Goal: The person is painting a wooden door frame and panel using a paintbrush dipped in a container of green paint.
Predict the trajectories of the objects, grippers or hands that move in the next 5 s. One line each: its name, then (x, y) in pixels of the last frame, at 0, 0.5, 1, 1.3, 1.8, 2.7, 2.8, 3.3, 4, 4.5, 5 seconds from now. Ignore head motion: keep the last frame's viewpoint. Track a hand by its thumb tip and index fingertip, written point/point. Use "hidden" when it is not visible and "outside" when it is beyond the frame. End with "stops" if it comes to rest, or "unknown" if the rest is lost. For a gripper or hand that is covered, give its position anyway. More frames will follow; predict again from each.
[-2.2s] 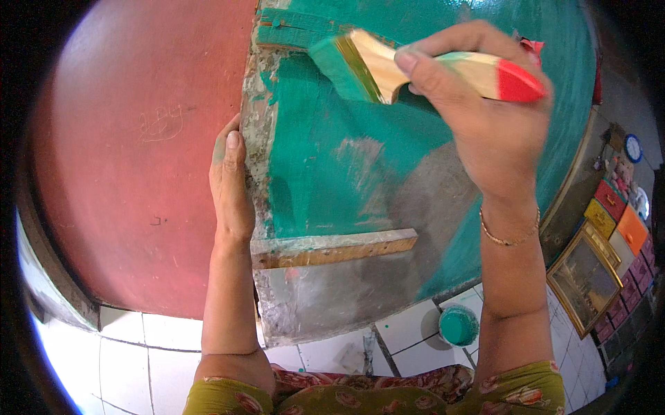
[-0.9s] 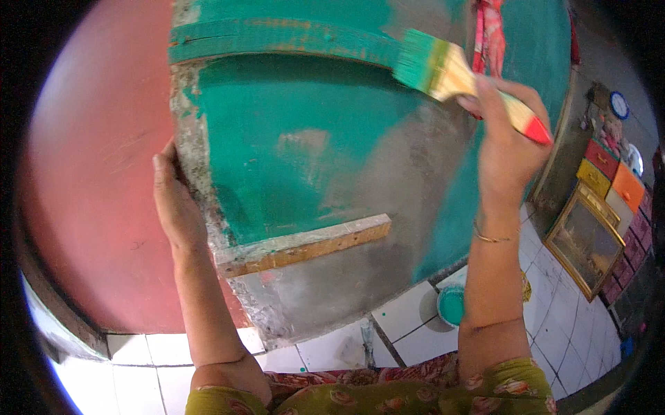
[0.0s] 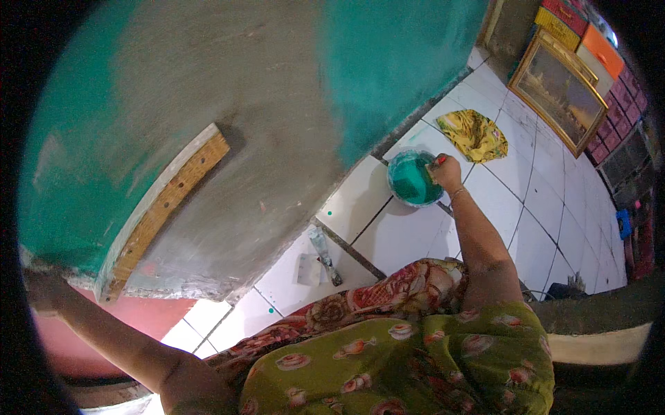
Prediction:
wooden paintbrush with red-tipped handle: (433, 169) (420, 172) (456, 165) (474, 121) hidden hidden hidden hidden hidden hidden hidden
right hand: (426, 166)/(433, 165) (415, 170)/(421, 168) (473, 163)/(467, 163) (493, 127)/(486, 124) unknown

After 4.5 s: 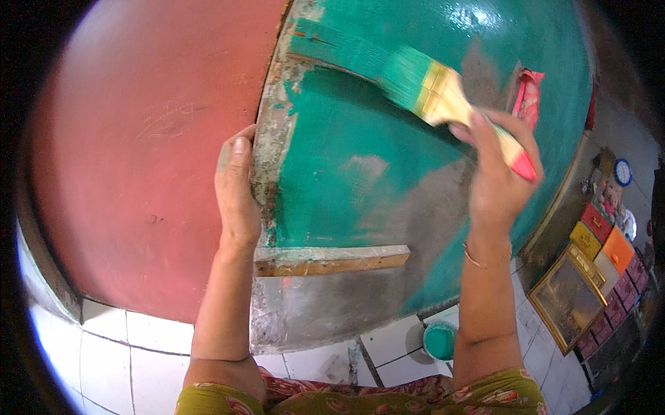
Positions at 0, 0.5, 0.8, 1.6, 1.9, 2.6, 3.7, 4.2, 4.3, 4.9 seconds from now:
wooden paintbrush with red-tipped handle: (455, 107) (394, 79) (403, 51) (399, 69) (391, 86) (360, 63) (334, 110) (332, 113) (347, 112) (362, 125)
right hand: (481, 113)/(484, 110) (420, 89)/(431, 84) (420, 74)/(433, 65) (422, 83)/(439, 75) (411, 94)/(422, 86) (384, 83)/(396, 69) (354, 154)/(359, 140) (352, 161)/(356, 149) (365, 163)/(366, 147) (374, 166)/(380, 151)

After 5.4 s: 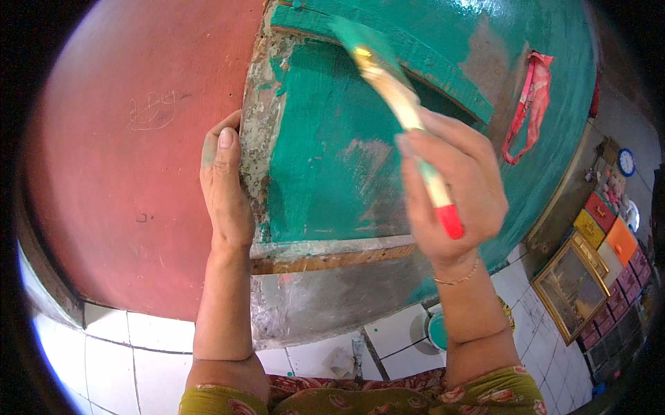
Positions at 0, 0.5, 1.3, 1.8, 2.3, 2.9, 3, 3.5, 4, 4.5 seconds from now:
wooden paintbrush with red-tipped handle: (400, 101) (452, 111) (513, 155) (524, 160) (533, 156) (511, 159) (506, 191) (509, 260) (490, 296) (448, 324)
left hand: (218, 131)/(243, 113) (197, 128)/(240, 111) (185, 133)/(222, 114) (183, 136)/(216, 116) (176, 136)/(209, 116) (186, 130)/(218, 112) (186, 129)/(217, 112) (173, 123)/(209, 109) (423, 296)/(419, 255) (381, 355)/(384, 343)
right hand: (412, 149)/(420, 134) (459, 149)/(474, 139) (509, 168)/(516, 167) (526, 165)/(532, 166) (530, 163)/(536, 162) (512, 172)/(519, 171) (514, 196)/(519, 196) (517, 263)/(520, 264) (487, 286)/(491, 287) (447, 319)/(450, 317)

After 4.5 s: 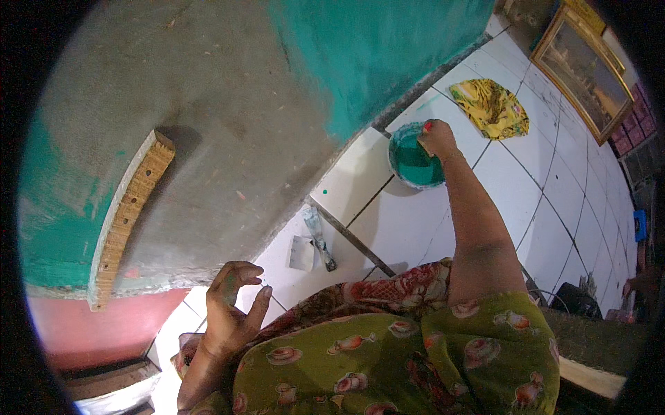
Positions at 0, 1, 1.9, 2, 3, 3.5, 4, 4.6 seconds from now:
wooden paintbrush with red-tipped handle: (425, 143) (436, 130) (443, 131) (444, 129) (443, 126) (471, 123) (487, 107) outside
left hand: (265, 290)/(258, 272) (264, 307)/(253, 287) (243, 297)/(236, 306) (244, 297)/(236, 306) (253, 308)/(246, 309) (260, 305)/(252, 304) (259, 307)/(253, 305) (259, 325)/(255, 318)
right hand: (419, 137)/(424, 131) (438, 114)/(441, 119) (446, 116)/(446, 124) (447, 116)/(447, 123) (447, 110)/(446, 118) (485, 108)/(475, 119) (497, 96)/(488, 100) outside

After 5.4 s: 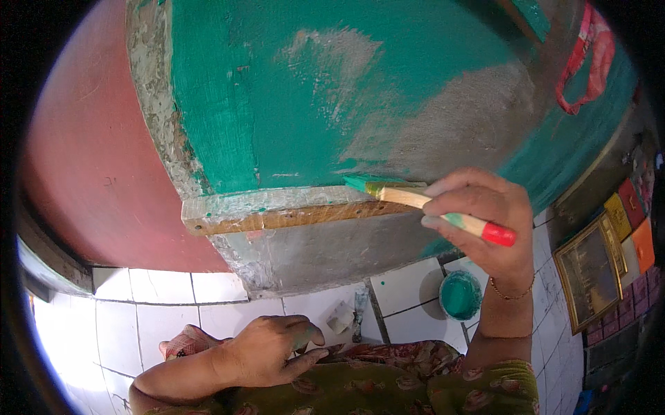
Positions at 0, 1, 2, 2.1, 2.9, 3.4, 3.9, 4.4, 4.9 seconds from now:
wooden paintbrush with red-tipped handle: (416, 199) (394, 194) (435, 36) (387, 55) (282, 147) (213, 88) (245, 242) outside outside
left hand: (322, 358)/(319, 346) (309, 366)/(311, 355) (308, 375)/(311, 359) (309, 377)/(314, 361) (308, 386)/(310, 368) (299, 388)/(300, 370) (294, 391)/(297, 374) (299, 394)/(297, 374) (300, 386)/(308, 368)
right hand: (434, 226)/(434, 209) (418, 222)/(417, 206) (438, 133)/(424, 104) (408, 147)/(381, 131) (309, 216)/(271, 200) (253, 150)/(220, 112) (280, 289)/(248, 278) (313, 39)/(253, 5) (310, 39)/(240, 11)

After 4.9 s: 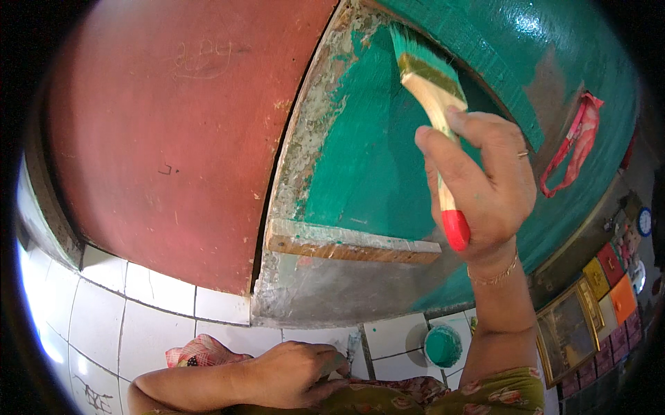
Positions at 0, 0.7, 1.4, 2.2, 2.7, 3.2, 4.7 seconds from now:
wooden paintbrush with red-tipped handle: (439, 112) (477, 141) (523, 189) (486, 235) (447, 253) (492, 215) (447, 227)
left hand: (338, 388)/(346, 373) (329, 384)/(334, 368) (336, 381)/(339, 370) (336, 371)/(334, 361) (343, 372)/(341, 360) (345, 376)/(343, 363) (337, 390)/(338, 366)
right hand: (438, 159)/(431, 141) (463, 187)/(467, 160) (512, 213)/(516, 203) (489, 258)/(491, 248) (447, 281)/(449, 269) (499, 234)/(501, 226) (453, 252)/(455, 240)

